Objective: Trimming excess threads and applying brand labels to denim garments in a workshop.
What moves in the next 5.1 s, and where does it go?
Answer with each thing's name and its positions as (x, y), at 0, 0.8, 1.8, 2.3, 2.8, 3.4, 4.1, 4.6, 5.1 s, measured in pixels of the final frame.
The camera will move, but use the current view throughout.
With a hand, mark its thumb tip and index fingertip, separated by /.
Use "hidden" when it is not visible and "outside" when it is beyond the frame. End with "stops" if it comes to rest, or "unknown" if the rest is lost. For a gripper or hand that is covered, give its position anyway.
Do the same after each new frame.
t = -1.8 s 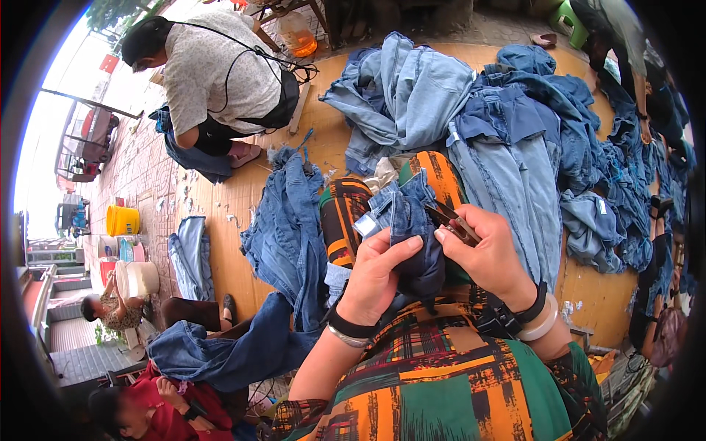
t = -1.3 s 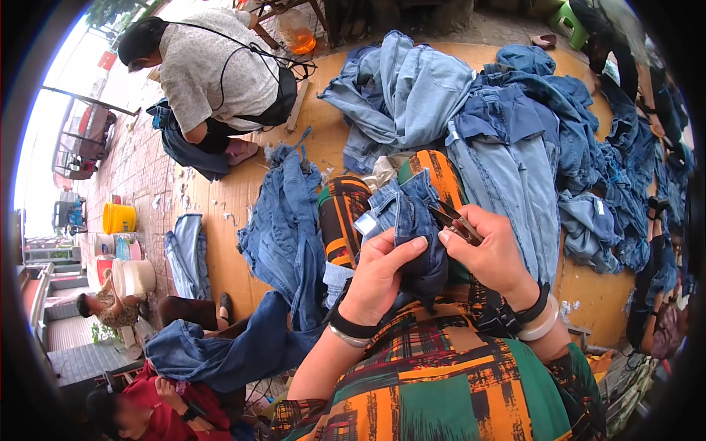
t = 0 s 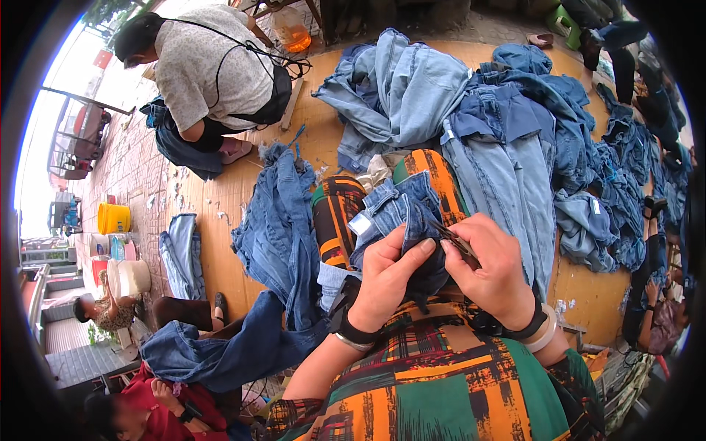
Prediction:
blue jeans with navy waist lining: (406, 229) (405, 233) (378, 244) (364, 250) (384, 255) (392, 254) (397, 255) (395, 256) (397, 246)
small dark thread snips: (457, 244) (490, 227) (420, 261) (407, 265) (422, 248) (433, 246) (438, 247) (487, 223) (460, 236)
left hand: (429, 244)/(437, 234) (409, 235)/(419, 227) (365, 193)/(376, 199) (350, 194)/(362, 202) (380, 197)/(393, 206) (394, 197)/(404, 205) (400, 197)/(410, 205) (398, 198)/(410, 202) (415, 194)/(427, 176)
right hand: (451, 245)/(456, 233) (479, 224)/(487, 220) (406, 268)/(416, 259) (395, 271)/(405, 262) (409, 248)/(415, 241) (422, 245)/(431, 236) (424, 243)/(434, 238) (471, 225)/(480, 227) (443, 246)/(453, 236)

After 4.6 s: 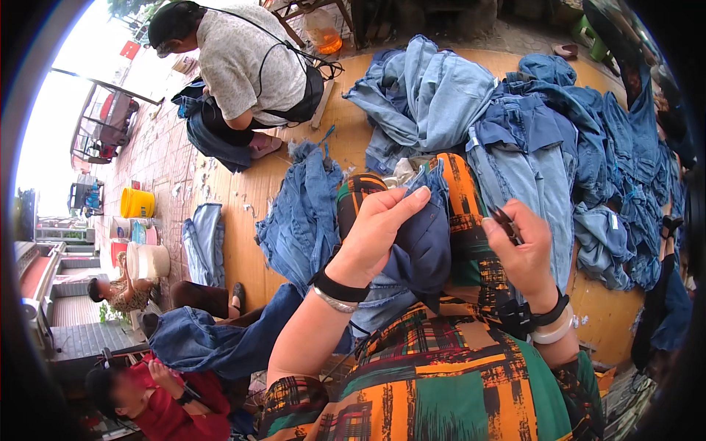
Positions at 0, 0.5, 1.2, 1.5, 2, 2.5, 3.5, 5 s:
blue jeans with navy waist lining: (417, 249) (419, 241) (419, 239) (427, 243) (416, 224) (405, 206) (426, 233) (429, 232)
small dark thread snips: (505, 224) (479, 236) (502, 181) (500, 184) (513, 172) (487, 134) (493, 258) (509, 188)
left hand: (423, 195)/(434, 200) (439, 193)/(451, 177) (459, 186)/(462, 181) (435, 225)/(440, 191) (413, 164)/(402, 171) (390, 156)/(369, 143) (425, 301)/(426, 295) (404, 187)/(403, 164)
right hand: (490, 225)/(498, 227) (463, 244)/(473, 236) (488, 196)/(486, 158) (482, 198)/(482, 187) (496, 183)/(497, 175) (475, 142)/(479, 136) (484, 262)/(486, 251) (499, 199)/(498, 193)

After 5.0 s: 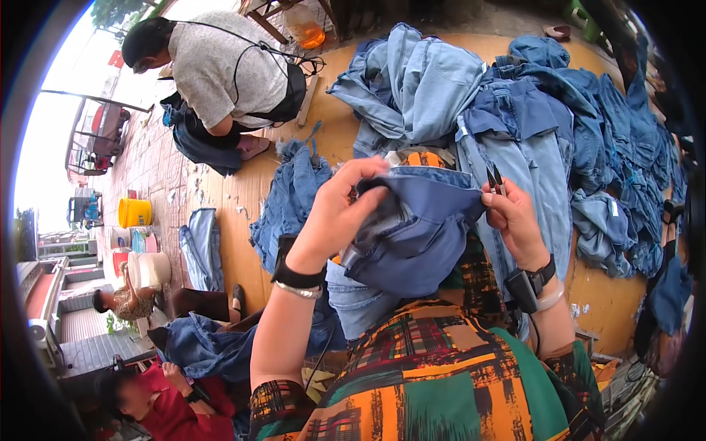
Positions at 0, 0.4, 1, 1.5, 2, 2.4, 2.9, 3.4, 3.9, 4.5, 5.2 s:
blue jeans with navy waist lining: (410, 237) (408, 223) (418, 227) (422, 230) (425, 245) (423, 209) (425, 212) (424, 234) (394, 223) (347, 222) (352, 227)
small dark thread snips: (496, 184) (502, 184) (488, 191) (491, 189) (458, 231) (449, 222) (455, 227) (483, 207) (493, 207) (496, 215) (447, 209)
left hand: (380, 193)/(379, 168) (370, 117)/(360, 131) (403, 200)/(388, 190) (409, 210)/(395, 203) (422, 219)/(411, 213) (425, 225)/(410, 220) (430, 227)/(416, 222) (413, 214)/(404, 209) (342, 197)/(340, 191) (281, 203)/(292, 197) (296, 225)/(301, 220)
right hand: (486, 197)/(485, 190) (492, 198)/(492, 191) (481, 204)/(481, 199) (486, 195)/(483, 195) (442, 238)/(451, 215) (437, 231)/(449, 211) (443, 229)/(453, 214) (476, 213)/(479, 204) (495, 209)/(485, 206) (499, 212)/(491, 210) (448, 222)/(447, 213)

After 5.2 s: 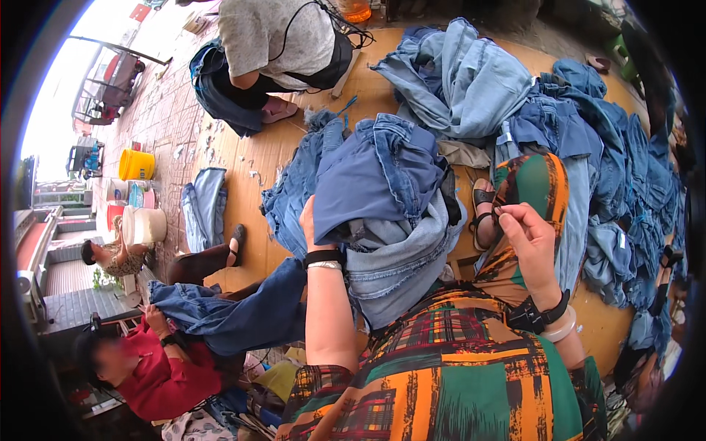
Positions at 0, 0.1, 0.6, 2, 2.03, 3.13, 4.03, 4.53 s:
blue jeans with navy waist lining: (384, 209) (381, 210) (368, 208) (363, 223) (363, 223) (373, 217) (381, 219) (392, 211)
small dark thread snips: (503, 209) (494, 213) (397, 217) (415, 254) (415, 255) (426, 256) (428, 246) (430, 245)
left hand: (325, 197)/(330, 193) (326, 202)/(328, 197) (324, 213)/(322, 208) (329, 253)/(294, 230) (332, 251)/(295, 227) (297, 192)/(307, 189) (338, 238)/(338, 233) (367, 213)/(369, 215)
right hand: (503, 221)/(501, 213) (489, 224)/(491, 207) (391, 226)/(385, 209) (411, 262)/(408, 253) (411, 262)/(409, 253) (413, 268)/(418, 259) (411, 254)/(421, 254) (427, 242)/(431, 252)

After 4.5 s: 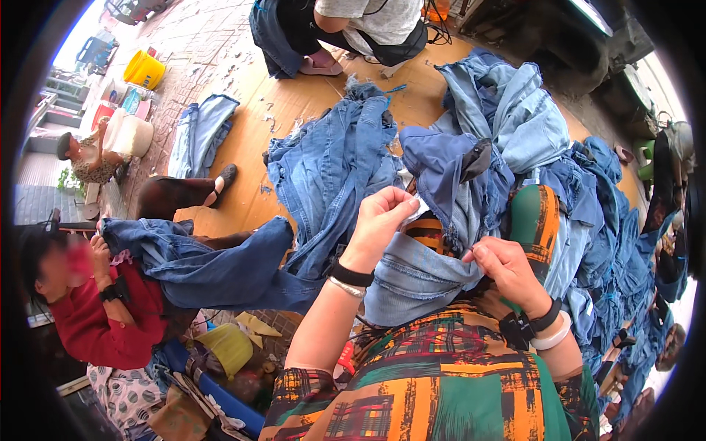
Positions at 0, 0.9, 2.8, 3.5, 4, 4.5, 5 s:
blue jeans with navy waist lining: (447, 209) (463, 196) (469, 190) (468, 194) (462, 201) (467, 193) (459, 214)
small dark thread snips: (474, 255) (453, 217) (451, 205) (447, 207) (452, 202) (454, 203) (463, 201)
left hand: (417, 202)/(416, 204) (437, 222)/(437, 223) (436, 207)/(434, 204) (423, 221)/(418, 224) (389, 219)/(391, 214) (428, 212)/(425, 222) (313, 226)/(319, 244)
right hand: (477, 251)/(470, 262) (457, 220)/(471, 233) (458, 208)/(454, 224) (453, 213)/(449, 230) (459, 208)/(455, 225) (459, 210)/(453, 225) (465, 204)/(460, 221)

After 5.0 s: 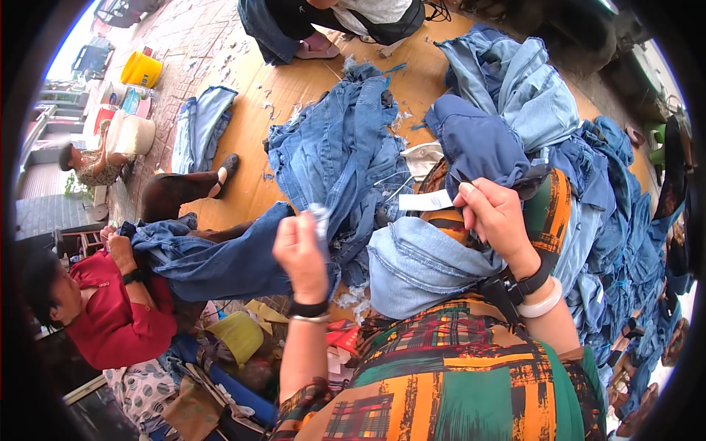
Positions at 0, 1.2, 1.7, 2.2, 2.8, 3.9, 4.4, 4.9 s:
blue jeans with navy waist lining: (458, 198) (476, 184) (478, 187) (480, 186) (485, 183) (501, 189) (509, 199) (507, 194)
small dark thread snips: (461, 184) (494, 201) (503, 192) (505, 194) (509, 196) (538, 194) (536, 171) (531, 170)
left hand: (307, 215)/(313, 233) (449, 211)/(446, 210) (456, 211)/(459, 209) (469, 193)/(468, 195) (471, 193)/(471, 194) (519, 182)/(520, 182) (516, 180)/(516, 180) (500, 195)/(500, 193)
right hand: (464, 188)/(459, 206) (482, 205)/(485, 201) (491, 202)/(489, 205) (491, 203)/(490, 203) (493, 201)/(493, 200) (527, 208)/(527, 184) (534, 180)/(531, 194) (528, 181)/(527, 193)

